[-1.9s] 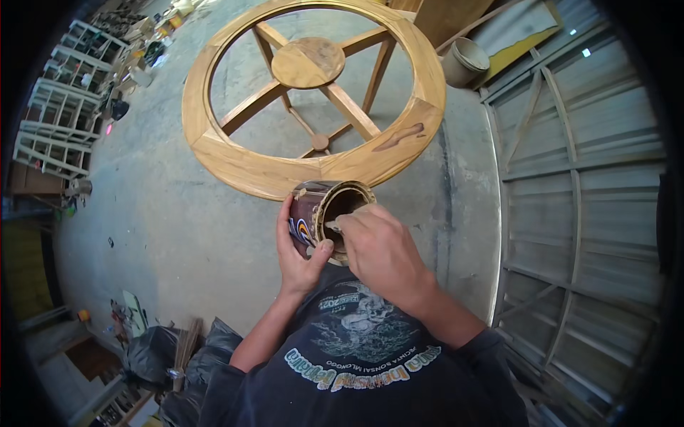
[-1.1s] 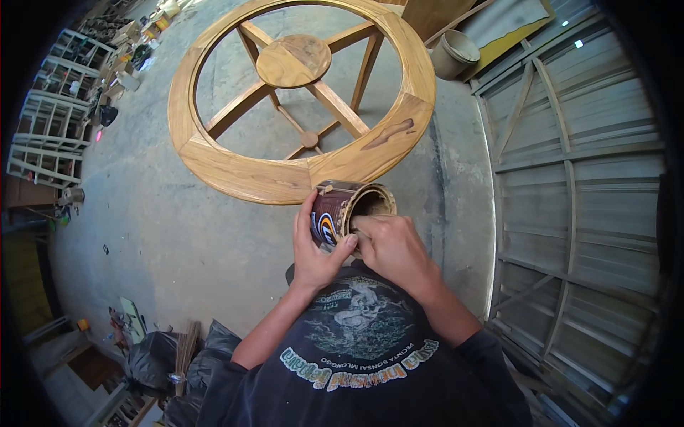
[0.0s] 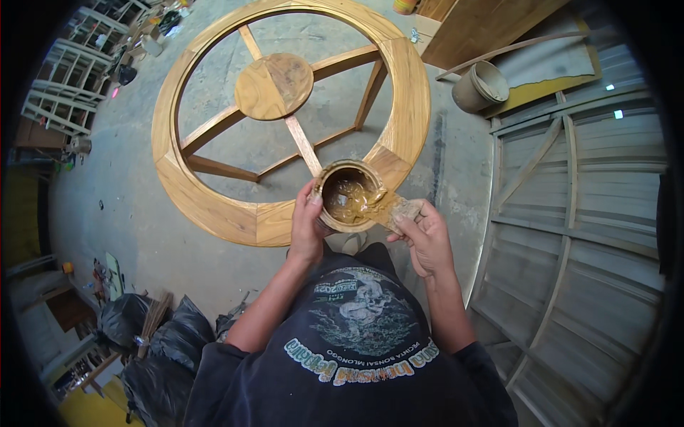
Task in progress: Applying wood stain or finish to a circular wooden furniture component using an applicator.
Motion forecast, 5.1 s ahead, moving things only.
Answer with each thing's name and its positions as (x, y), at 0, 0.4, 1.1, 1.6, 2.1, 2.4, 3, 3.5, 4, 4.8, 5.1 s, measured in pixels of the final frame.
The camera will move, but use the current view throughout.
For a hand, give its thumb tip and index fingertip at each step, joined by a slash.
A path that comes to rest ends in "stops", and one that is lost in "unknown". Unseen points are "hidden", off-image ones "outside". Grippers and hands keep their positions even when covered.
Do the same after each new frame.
open metal can of wood filler: (348, 195) (284, 91) (278, 85) (283, 84) (283, 84) (284, 85) (286, 83) (285, 83) (286, 84) (290, 91) (290, 89)
small flat applicator: (399, 212) (428, 173) (408, 157) (407, 170) (417, 158) (387, 179) (388, 164) (417, 174) (400, 174) (405, 166) (403, 144)
left hand: (316, 195)/(321, 178) (244, 99)/(263, 76) (239, 91)/(255, 73) (245, 86)/(262, 71) stops
right hand: (399, 216)/(396, 205) (429, 181)/(430, 169) (415, 170)/(409, 154) (417, 186)/(404, 166) (418, 168)/(412, 156) (396, 189)/(390, 172) (396, 176)/(393, 155) (424, 185)/(416, 168) (410, 189)/(401, 167) (423, 169)/(404, 157) (414, 156)/(404, 139)

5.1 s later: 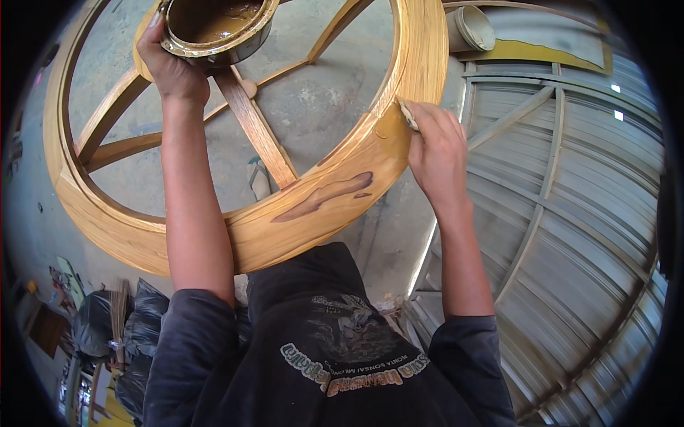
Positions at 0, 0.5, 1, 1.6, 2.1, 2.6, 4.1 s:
open metal can of wood filler: (218, 23) (213, 17) (212, 15) (205, 18) (215, 22) (228, 36) (247, 41)
small flat applicator: (407, 113) (417, 161) (384, 169) (405, 169) (393, 181) (400, 140) (394, 123)
left hand: (144, 31)/(173, 3) (146, 27)/outside (146, 26)/outside (142, 28)/(174, 0) (149, 24)/outside (147, 46)/(160, 19) (147, 45)/(169, 30)
right hand: (421, 133)/(410, 107) (420, 171)/(419, 149) (406, 186)/(398, 156) (428, 186)/(414, 159) (413, 183)/(404, 165) (430, 162)/(407, 139) (423, 130)/(390, 117)

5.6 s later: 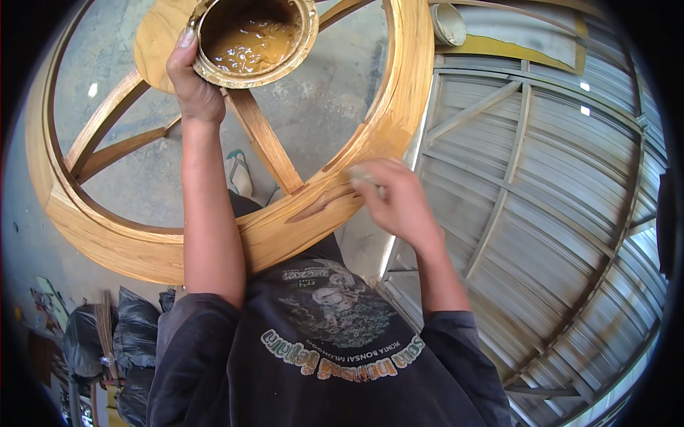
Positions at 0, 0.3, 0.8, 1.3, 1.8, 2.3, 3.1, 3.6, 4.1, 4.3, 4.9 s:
open metal can of wood filler: (252, 37) (186, 106) (206, 219) (214, 214) (206, 206) (202, 199) (192, 210) (221, 197) (237, 196) stops
small flat applicator: (362, 177) (407, 174) (376, 147) (386, 134) (400, 173) (406, 177) (415, 153) (438, 97) (411, 46) (416, 57) (410, 63)
left hand: (179, 36)/(215, 13) (118, 137)/(142, 82) (170, 255)/(164, 179) (181, 252)/(168, 174) (175, 243)/(161, 172) (174, 240)/(156, 173) (174, 263)/(154, 206) (203, 244)/(174, 194) (225, 244)/(181, 189) (229, 244)/(180, 191) (230, 246)/(176, 196)
right hand: (361, 181)/(357, 176) (409, 178)/(411, 165) (378, 165)/(382, 140) (412, 138)/(395, 125) (418, 182)/(404, 170) (415, 177)/(411, 169) (416, 157)/(412, 153) (444, 105)/(448, 95) (428, 54)/(417, 44) (433, 64)/(421, 54) (424, 69)/(414, 60)

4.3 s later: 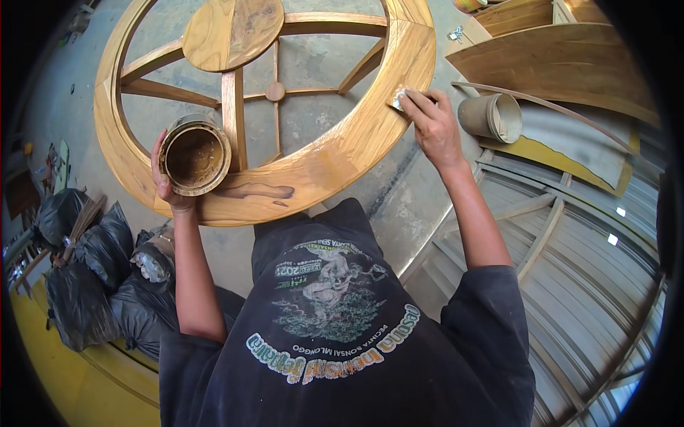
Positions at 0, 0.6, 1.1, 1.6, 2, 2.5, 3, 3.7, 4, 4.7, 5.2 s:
small flat applicator: (400, 99) (392, 104) (423, 89) (410, 87) (422, 60) (363, 157) (439, 54) (423, 53) (432, 27) (435, 39) (436, 26)
left hand: (162, 176)/(165, 131) (161, 177)/(161, 133) (162, 175)/(163, 131) (163, 176)/(163, 132) (166, 173)/(165, 131) (169, 174)/(164, 133) (170, 177)/(167, 137) (168, 177)/(157, 145) stops
right hand: (420, 114)/(403, 96) (405, 114)/(397, 103) (438, 99)/(428, 85) (435, 102)/(414, 83) (433, 68)/(424, 55) (383, 159)/(374, 146) (455, 69)/(446, 53) (446, 66)/(429, 51) (443, 32)/(432, 22) (450, 47)/(438, 35) (444, 30)/(434, 20)

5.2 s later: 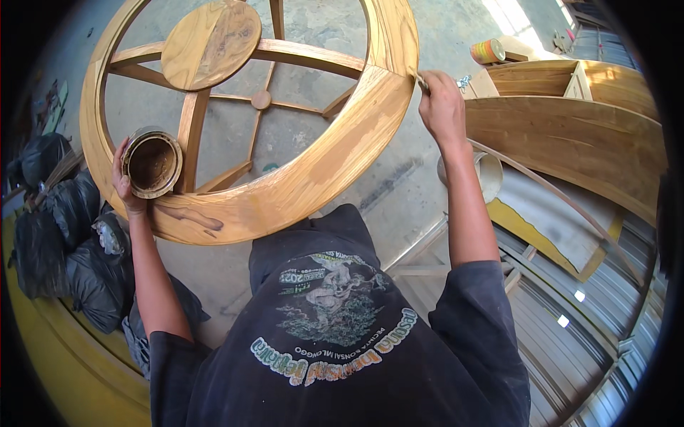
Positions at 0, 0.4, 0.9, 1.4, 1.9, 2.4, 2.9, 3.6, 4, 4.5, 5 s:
open metal can of wood filler: (152, 163) (154, 164) (156, 163) (158, 162) (156, 162) (157, 164) (157, 160) (157, 163) (160, 157) (161, 151) (166, 145)
small flat applicator: (419, 79) (376, 115) (401, 110) (408, 94) (417, 85) (378, 135) (384, 121) (341, 153) (327, 211) (314, 182) (311, 178)
right hand: (427, 86)/(419, 73) (383, 121)/(381, 117) (419, 127)/(403, 107) (417, 100)/(411, 89) (425, 92)/(416, 77) (388, 142)/(380, 127) (406, 137)/(389, 117) (346, 163)/(344, 150) (322, 214)/(321, 201) (334, 202)/(313, 184) (325, 191)/(313, 173)

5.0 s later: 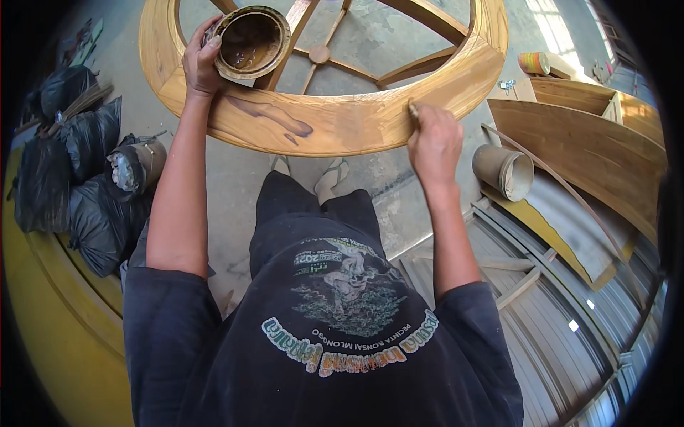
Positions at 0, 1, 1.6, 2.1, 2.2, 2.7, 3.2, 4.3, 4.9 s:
open metal can of wood filler: (250, 44) (154, 81) (133, 143) (152, 53) (154, 44) (159, 40) (161, 40) (174, 22) (165, 43)
small flat applicator: (413, 109) (345, 203) (320, 185) (309, 141) (314, 143) (341, 126) (245, 134) (276, 133) (239, 119)
left hand: (212, 39)/(220, 16) (110, 102)/(135, 62) (91, 165)/(109, 123) (113, 57)/(156, 24) (113, 49)/(164, 13) (121, 34)/(174, 7) (118, 37)/(177, 6) (136, 17)/outside (129, 33)/(189, 5)
right hand: (423, 125)/(416, 105) (344, 203)/(344, 199) (318, 186)/(318, 170) (315, 166)/(318, 138) (315, 161)/(323, 137) (331, 140)/(345, 121) (251, 145)/(257, 130) (277, 163)/(273, 131) (239, 130)/(249, 113)

